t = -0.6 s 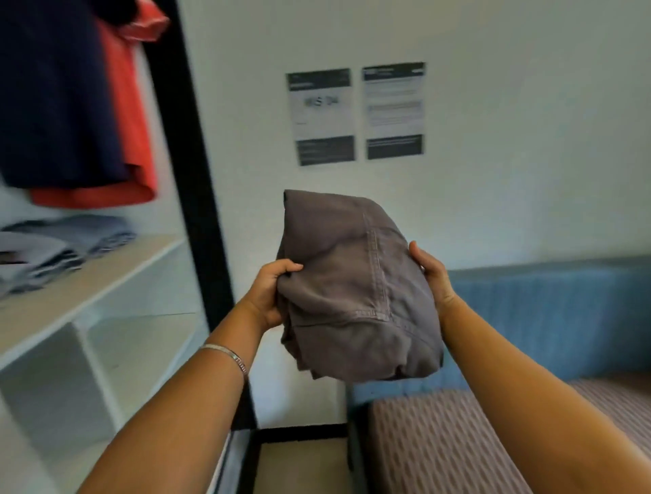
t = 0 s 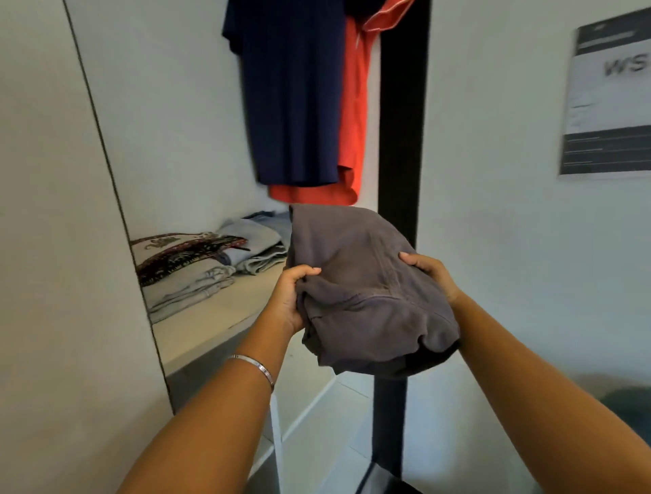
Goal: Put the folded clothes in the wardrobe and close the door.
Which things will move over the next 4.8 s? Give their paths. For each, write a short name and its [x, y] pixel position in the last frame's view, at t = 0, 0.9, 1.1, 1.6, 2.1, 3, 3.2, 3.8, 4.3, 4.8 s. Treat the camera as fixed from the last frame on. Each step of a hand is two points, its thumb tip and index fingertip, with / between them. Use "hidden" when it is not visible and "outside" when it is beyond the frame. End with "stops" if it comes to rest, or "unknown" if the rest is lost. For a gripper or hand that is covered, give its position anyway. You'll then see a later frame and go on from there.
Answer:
folded dark gray garment: [368, 290] [240, 171] [222, 186] [243, 214] [228, 228] [217, 225] stops
left hand: [319, 273]/[330, 269] [240, 174]/[223, 177] [253, 194]/[251, 200] [228, 155]/[218, 158] [236, 217]/[208, 204] [435, 247]/[426, 218] [577, 314]/[566, 274] unknown
right hand: [401, 254]/[390, 259] [269, 166]/[256, 167] [253, 172]/[269, 174] [233, 163]/[230, 153] [229, 221]/[233, 215] [447, 253]/[455, 233] [637, 337]/outside unknown

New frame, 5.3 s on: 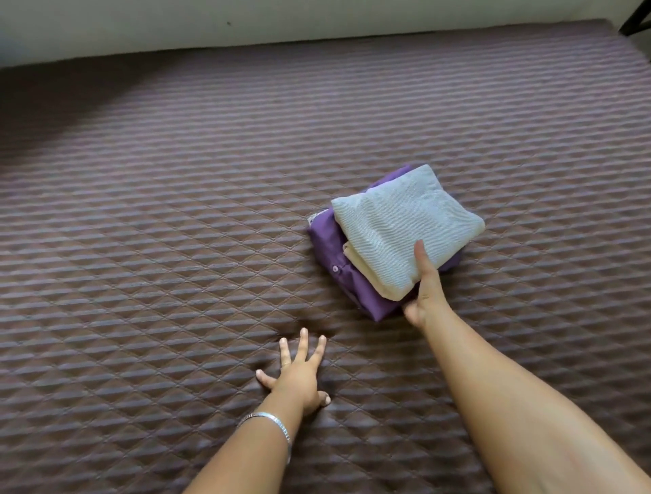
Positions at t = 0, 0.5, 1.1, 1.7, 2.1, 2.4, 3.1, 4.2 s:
stack of folded cream and purple clothes: [395, 239] [387, 275] hidden hidden hidden hidden hidden hidden
left hand: [328, 398]/[324, 334] [315, 404]/[316, 345] unknown
right hand: [415, 238]/[407, 256] [380, 287]/[383, 271] unknown

